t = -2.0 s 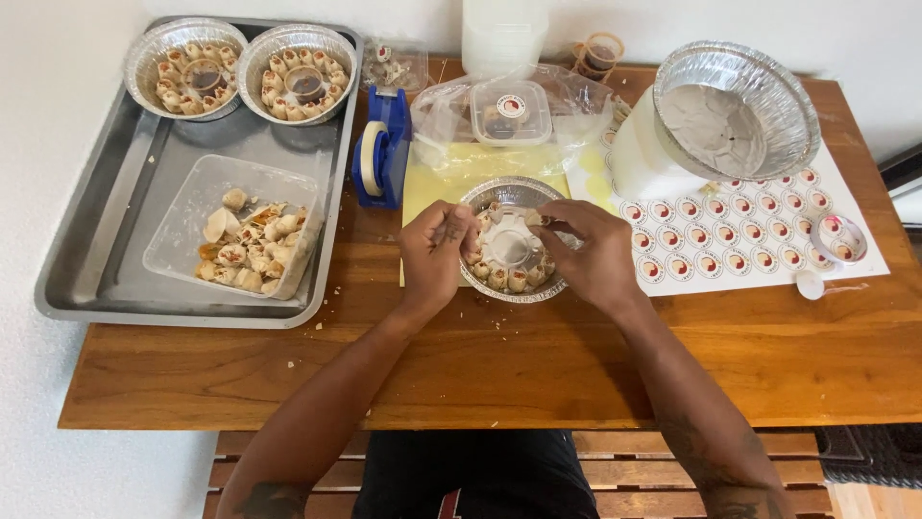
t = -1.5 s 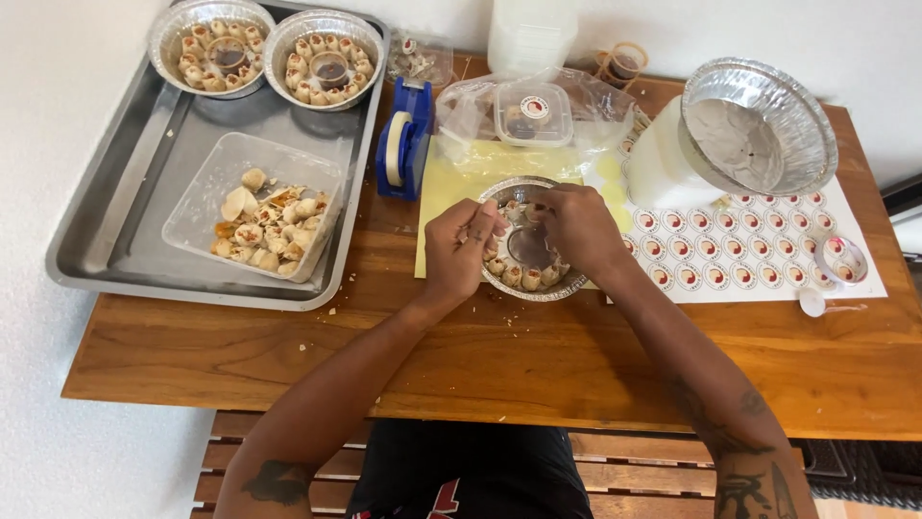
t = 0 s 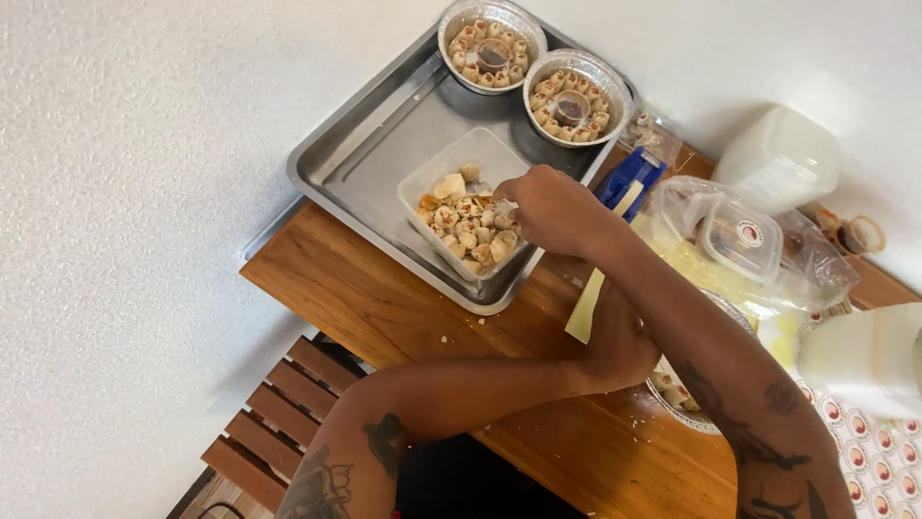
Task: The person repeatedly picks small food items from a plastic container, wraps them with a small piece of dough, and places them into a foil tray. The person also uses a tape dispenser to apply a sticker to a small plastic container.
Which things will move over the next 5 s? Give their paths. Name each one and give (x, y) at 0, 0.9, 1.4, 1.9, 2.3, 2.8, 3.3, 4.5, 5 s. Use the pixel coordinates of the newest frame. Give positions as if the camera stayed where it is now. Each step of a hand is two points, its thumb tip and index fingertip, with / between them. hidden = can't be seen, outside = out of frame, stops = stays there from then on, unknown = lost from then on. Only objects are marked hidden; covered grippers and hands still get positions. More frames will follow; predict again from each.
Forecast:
small dumpling with red filling: (504, 209) (601, 244) (744, 358) (747, 371) (745, 374) (735, 370) (742, 366) stops
left hand: (650, 322)/(667, 305) (659, 295)/(680, 280) (710, 332)/(739, 316) (743, 369)/(756, 358) (737, 371)/(744, 358) (730, 376)/(741, 363) (730, 359)/(743, 347) (734, 373)/(738, 359) (741, 372)/(755, 352)
right hand: (516, 217)/(501, 207) (603, 256)/(603, 232) (724, 368)/(758, 334) (737, 375)/(754, 365) (736, 375)/(753, 363) (727, 378)/(748, 364) (735, 379)/(757, 363) (731, 373)/(750, 366) (750, 374)/(756, 367)

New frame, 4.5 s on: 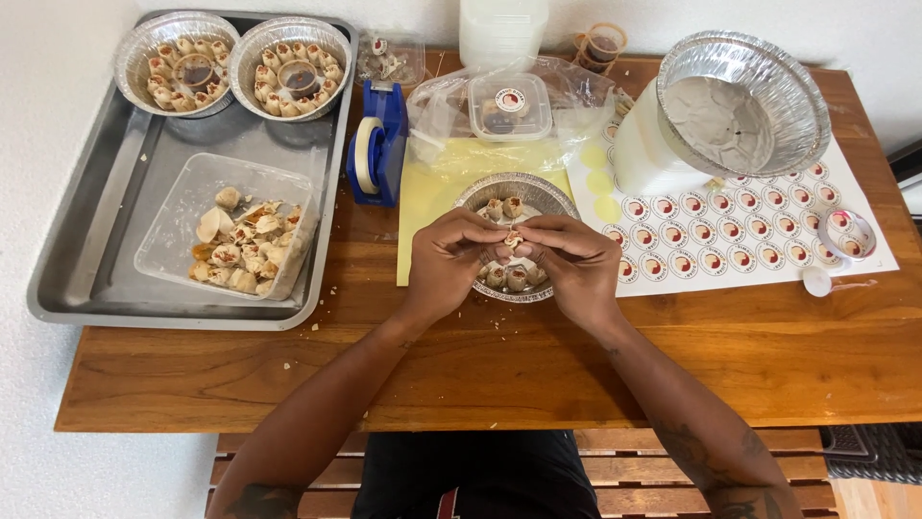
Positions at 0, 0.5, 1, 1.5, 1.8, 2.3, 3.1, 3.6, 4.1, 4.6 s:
right hand: (513, 245)/(521, 229) (525, 237)/(524, 228) (524, 232)/(521, 227) (532, 227)/(528, 219) (515, 238)/(524, 214) (516, 243)/(525, 219) (512, 251)/(520, 233) (515, 246)/(524, 220) (508, 254)/(515, 234) (508, 259)/(518, 239)

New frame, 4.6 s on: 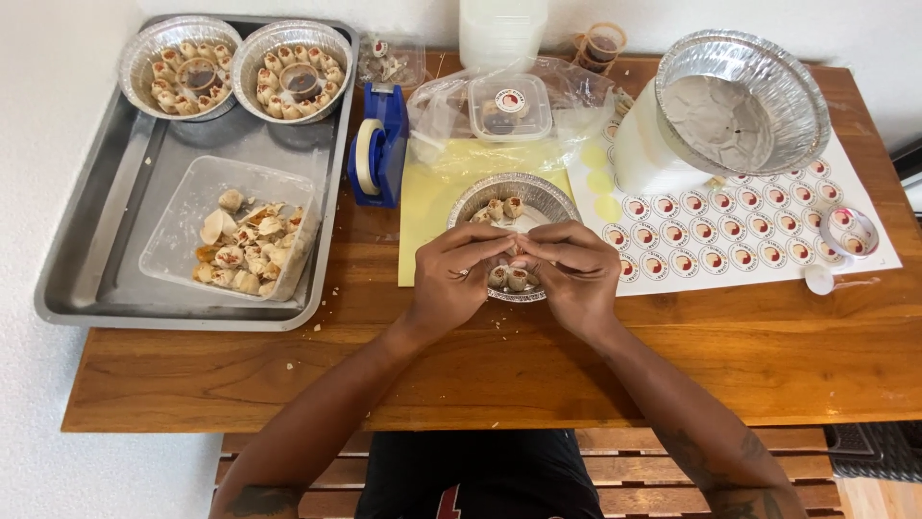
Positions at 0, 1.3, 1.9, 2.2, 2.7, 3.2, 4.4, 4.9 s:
small dumpling with red filling: (514, 249) (537, 204) stops
left hand: (508, 244)/(521, 236) (480, 216)/(484, 234) (484, 219)/(485, 238) (486, 221)/(488, 237) (486, 218)/(484, 233) (463, 217)/(474, 197) (475, 221)/(456, 177) (480, 239)/(456, 182)
right hand: (508, 260)/(517, 240) (539, 211)/(530, 190) (536, 220)/(515, 195) (537, 223)/(515, 202) (539, 205)/(536, 196) (567, 206)/(541, 210) (277, 261)/(273, 247) (281, 260)/(281, 234)

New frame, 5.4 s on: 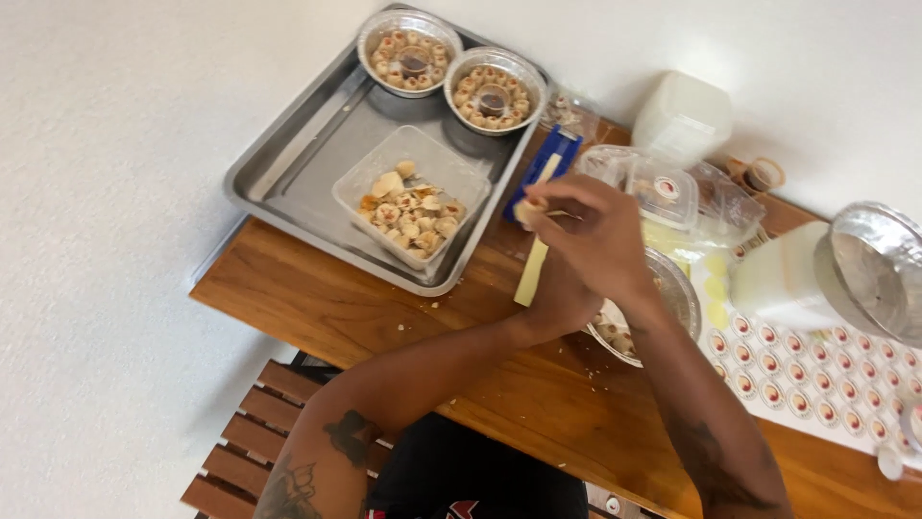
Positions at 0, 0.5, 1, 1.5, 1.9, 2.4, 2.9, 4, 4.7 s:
small dumpling with red filling: (529, 212) (672, 292) (667, 300) (665, 297) (661, 302) (661, 301) (662, 297) (669, 295) (670, 294)
left hand: (591, 271)/(601, 253) (653, 284)/(673, 264) (659, 308)/(664, 290) (658, 294)/(666, 277) (656, 306)/(664, 287) (660, 308)/(666, 289) (655, 300)/(668, 284) (665, 302)/(676, 284) (666, 303)/(671, 281)
right hand: (530, 219)/(532, 187) (666, 303)/(683, 277) (656, 307)/(673, 292) (664, 307)/(677, 288) (658, 306)/(670, 296) (660, 308)/(672, 298) (654, 308)/(674, 291) (664, 302)/(680, 288) (669, 301)/(683, 283)

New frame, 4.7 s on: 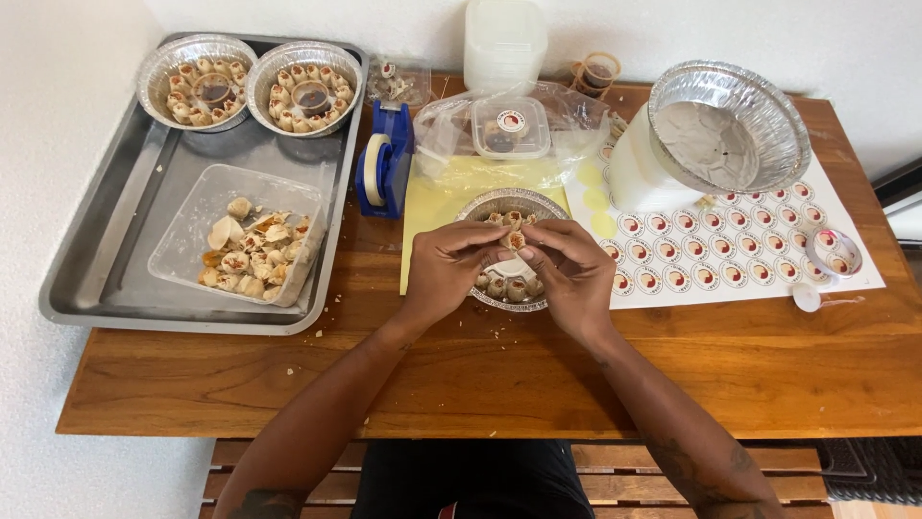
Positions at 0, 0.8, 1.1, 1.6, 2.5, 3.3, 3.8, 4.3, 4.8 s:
left hand: (515, 251)/(509, 230) (509, 248)/(504, 223) (517, 261)/(525, 230) (505, 267)/(525, 228) (524, 254)/(524, 239) (509, 252)/(495, 239) stops
right hand: (520, 248)/(524, 225) (524, 244)/(526, 223) (542, 236)/(539, 220) (546, 235)/(542, 219) (521, 247)/(525, 229) (519, 254)/(523, 232) (513, 249)/(521, 227) (518, 256)/(528, 236) (521, 256)/(536, 227)

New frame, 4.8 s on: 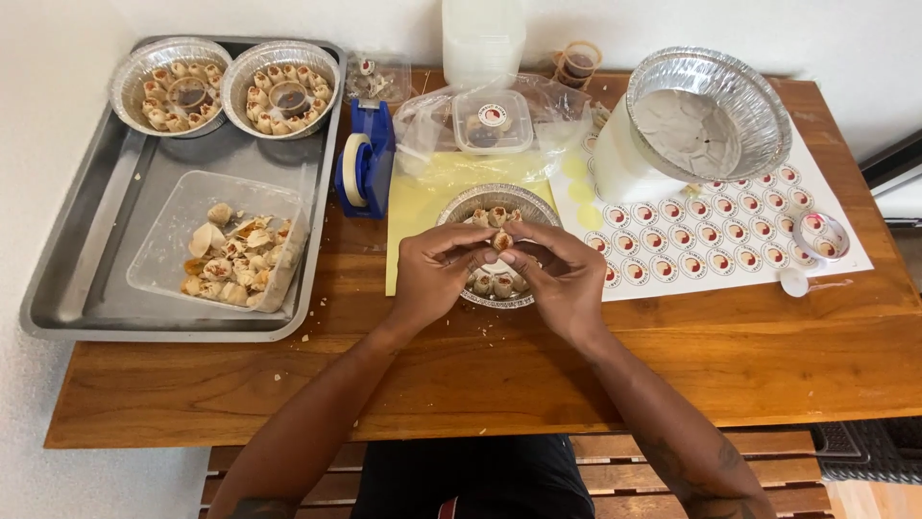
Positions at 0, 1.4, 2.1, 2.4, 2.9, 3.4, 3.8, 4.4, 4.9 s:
small dumpling with red filling: (501, 241) (523, 227) (522, 236) (519, 235) (508, 252) (495, 242) stops
left hand: (494, 251)/(492, 228) (513, 272)/(518, 221) (504, 272)/(517, 227) (504, 273)/(516, 224) (512, 262)/(515, 242) (493, 245)/(491, 222) (499, 252)/(496, 223) (491, 244)/(492, 218) (495, 248)/(494, 227)
right hand: (501, 253)/(515, 223) (525, 233)/(534, 211) (512, 245)/(523, 218) (516, 241)/(520, 215) (517, 239)/(511, 225) (494, 255)/(499, 228) (500, 247)/(504, 227) (506, 249)/(506, 228) (499, 250)/(502, 236)

